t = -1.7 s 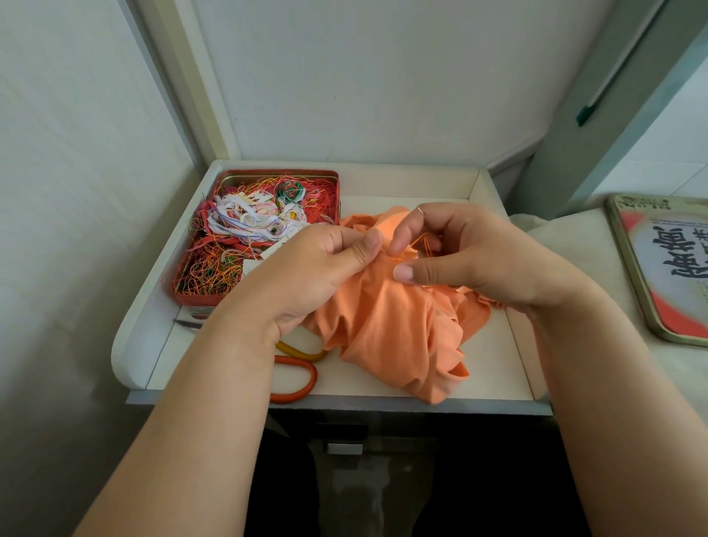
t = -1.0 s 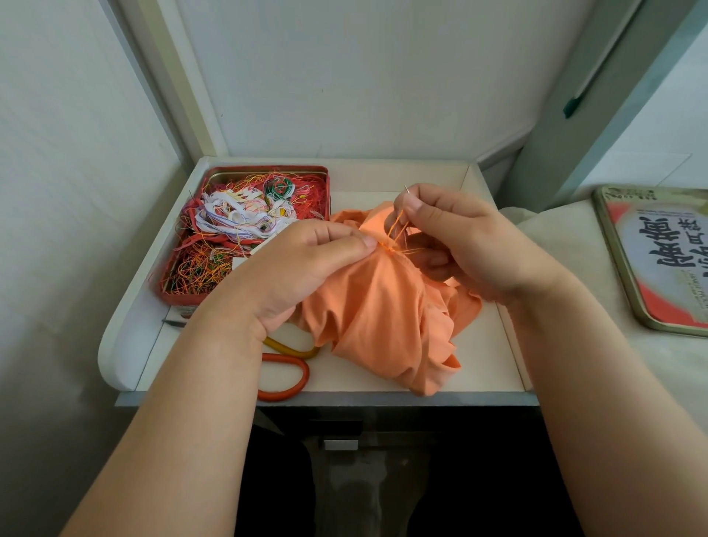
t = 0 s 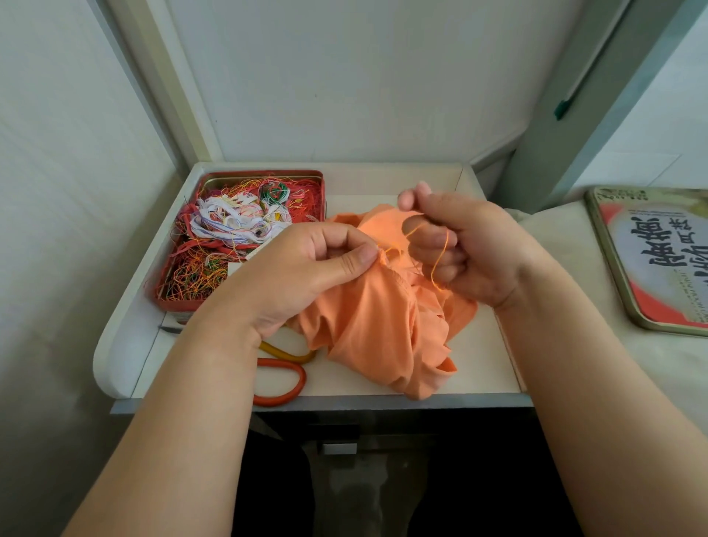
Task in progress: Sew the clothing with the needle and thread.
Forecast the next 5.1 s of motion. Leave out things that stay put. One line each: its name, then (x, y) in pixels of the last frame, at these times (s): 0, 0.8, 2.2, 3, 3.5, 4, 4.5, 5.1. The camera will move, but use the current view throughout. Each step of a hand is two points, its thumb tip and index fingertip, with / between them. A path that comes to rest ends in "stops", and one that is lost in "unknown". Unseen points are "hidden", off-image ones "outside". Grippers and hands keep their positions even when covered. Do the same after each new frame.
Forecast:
orange garment: (384, 307) (389, 307) (374, 304) (368, 304) (376, 306) (372, 302) (369, 303) (377, 306)
sewing needle with orange thread: (419, 188) (448, 174) (355, 246) (352, 237) (359, 225) (359, 229) (356, 228) (375, 222)
left hand: (380, 254)/(387, 261) (398, 269)/(401, 277) (351, 229)/(359, 235) (338, 235)/(342, 245) (359, 233)/(360, 241) (347, 225)/(355, 229) (355, 201)/(350, 249) (366, 234)/(373, 250)
right hand: (416, 190)/(404, 209) (445, 174)/(448, 179) (357, 240)/(370, 257) (365, 231)/(372, 242) (365, 219)/(374, 228) (358, 229)/(371, 254) (348, 252)/(364, 250) (371, 200)/(378, 241)

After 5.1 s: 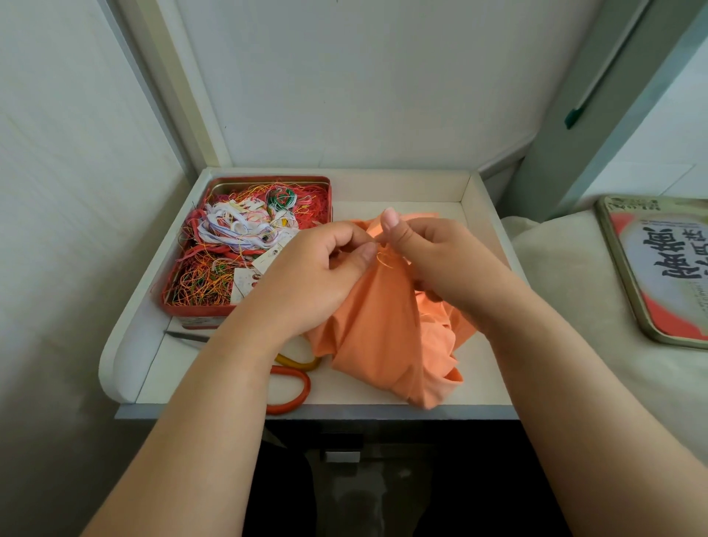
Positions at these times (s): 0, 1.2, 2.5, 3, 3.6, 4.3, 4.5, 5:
orange garment: (384, 316) (406, 321) (399, 308) (393, 317) (397, 314) stops
sewing needle with orange thread: (383, 230) (471, 189) (509, 164) (410, 213) (456, 178) (484, 176) (491, 178) (501, 196)
left hand: (374, 242)/(380, 259) (411, 308)/(407, 333) (378, 243)/(379, 274) (384, 248)/(392, 273) (380, 276)/(396, 297) (350, 195)/(399, 278) (361, 212)/(392, 265) (374, 218)/(389, 272)
right hand: (379, 208)/(385, 249) (453, 194)/(453, 207) (516, 164)/(483, 179) (381, 220)/(412, 252) (423, 199)/(467, 214) (449, 182)/(474, 200) (452, 183)/(476, 199) (463, 190)/(479, 203)

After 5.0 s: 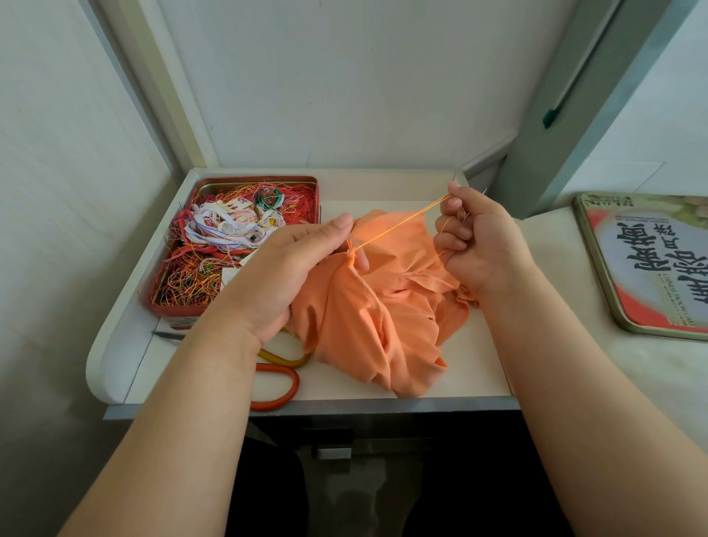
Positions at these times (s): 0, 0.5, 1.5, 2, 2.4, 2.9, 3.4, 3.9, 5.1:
orange garment: (378, 303) (378, 304) (357, 290) (371, 306) (355, 310) stops
sewing needle with orange thread: (481, 194) (487, 201) (511, 204) (416, 174) (338, 211) (340, 239) (347, 244) (348, 239) (343, 232)
left hand: (355, 216)/(370, 268) (363, 240)/(370, 275) (198, 269)/(216, 266) (337, 211)/(347, 235) (334, 216)/(337, 239) (334, 220)/(345, 245) (332, 241)/(339, 250) (331, 231)/(333, 242) (338, 224)/(346, 232)
right hand: (445, 189)/(460, 201) (445, 198)/(457, 205) (518, 204)/(484, 201) (410, 172)/(394, 222) (346, 219)/(340, 241) (350, 242)/(346, 258) (358, 244)/(362, 259) (357, 237)/(361, 254) (335, 235)/(356, 260)

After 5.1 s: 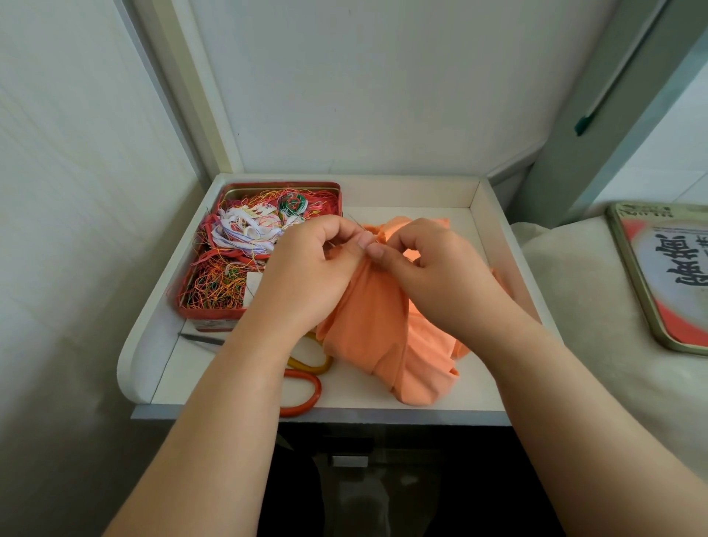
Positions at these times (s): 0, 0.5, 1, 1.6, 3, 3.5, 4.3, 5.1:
orange garment: (387, 319) (391, 319) (392, 319) (398, 317) (398, 320) (398, 319) (412, 314) (403, 315)
sewing needle with orange thread: (373, 240) (377, 238) (388, 228) (400, 231) (440, 185) (403, 244) (517, 175) (451, 172)
left hand: (367, 232)/(375, 240) (372, 240)/(382, 247) (375, 232)/(384, 236) (387, 234)/(390, 235) (383, 247)/(380, 270) (379, 238)/(374, 262) (390, 262)/(394, 288) (376, 256)/(378, 278)
right hand: (365, 243)/(385, 269) (367, 242)/(408, 262) (398, 220)/(394, 243) (394, 227)/(414, 252) (424, 195)/(409, 224) (404, 243)/(415, 267) (513, 175)/(512, 188) (442, 171)/(450, 217)

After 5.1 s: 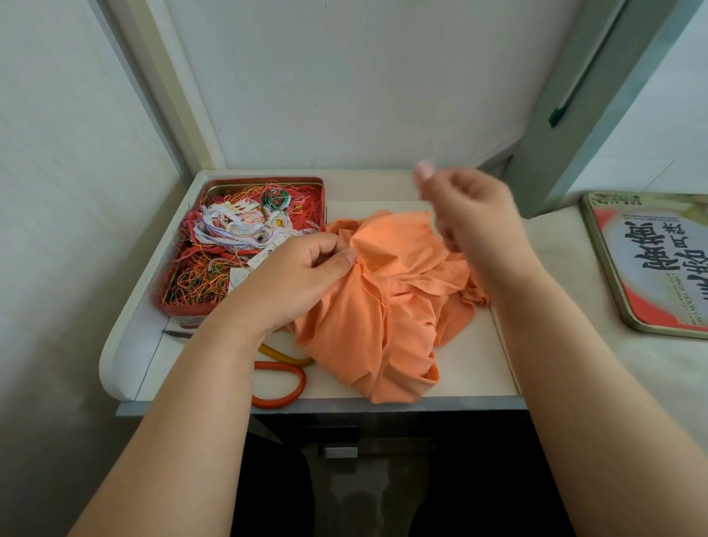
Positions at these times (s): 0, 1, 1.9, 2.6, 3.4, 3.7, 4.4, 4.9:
sewing needle with orange thread: (424, 164) (403, 199) (417, 243) (437, 196) (429, 201) (457, 179) (460, 180) (411, 223)
left hand: (355, 248)/(357, 270) (359, 250)/(352, 276) (367, 258)/(369, 276) (370, 235)/(381, 250) (323, 200)/(333, 202) (324, 200)/(333, 203) (351, 221)/(362, 223) (346, 225)/(355, 225)
right hand: (415, 163)/(425, 208) (389, 221)/(390, 236) (406, 241)/(397, 278) (409, 189)/(437, 229) (410, 196)/(437, 229) (443, 191)/(458, 200) (459, 190)/(443, 185) (395, 223)/(390, 231)

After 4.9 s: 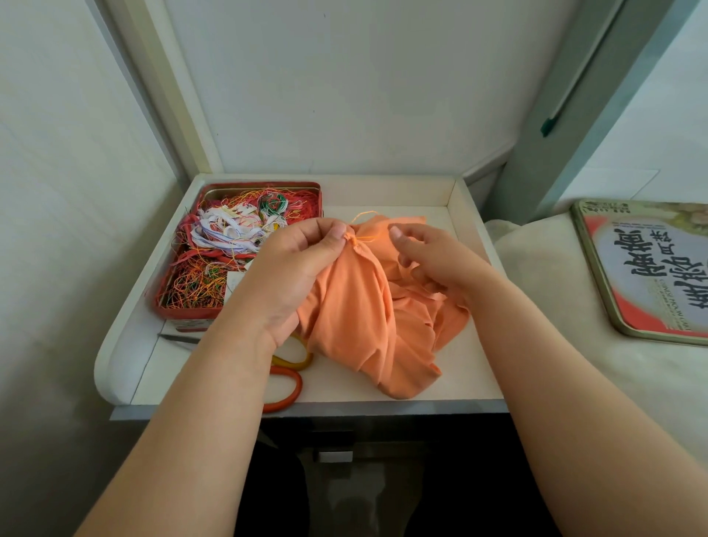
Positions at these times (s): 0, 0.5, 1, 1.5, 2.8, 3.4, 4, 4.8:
orange garment: (378, 307) (382, 308) (382, 309) (380, 308) (357, 293) (364, 293) (358, 315) (359, 311)
sewing needle with orange thread: (407, 228) (452, 197) (458, 222) (459, 229) (523, 213) (517, 213) (344, 233) (343, 247)
left hand: (344, 230)/(353, 230) (365, 250)/(381, 248) (370, 267)/(382, 258) (370, 273)/(378, 267) (206, 234)/(211, 229) (244, 214)/(249, 209) (344, 234)/(345, 233) (340, 249)/(344, 246)
right hand: (392, 229)/(387, 236) (418, 210)/(435, 201) (430, 222)/(445, 227) (435, 231)/(454, 223) (522, 211)/(507, 205) (509, 221)/(498, 207) (348, 240)/(343, 254) (353, 250)/(374, 263)

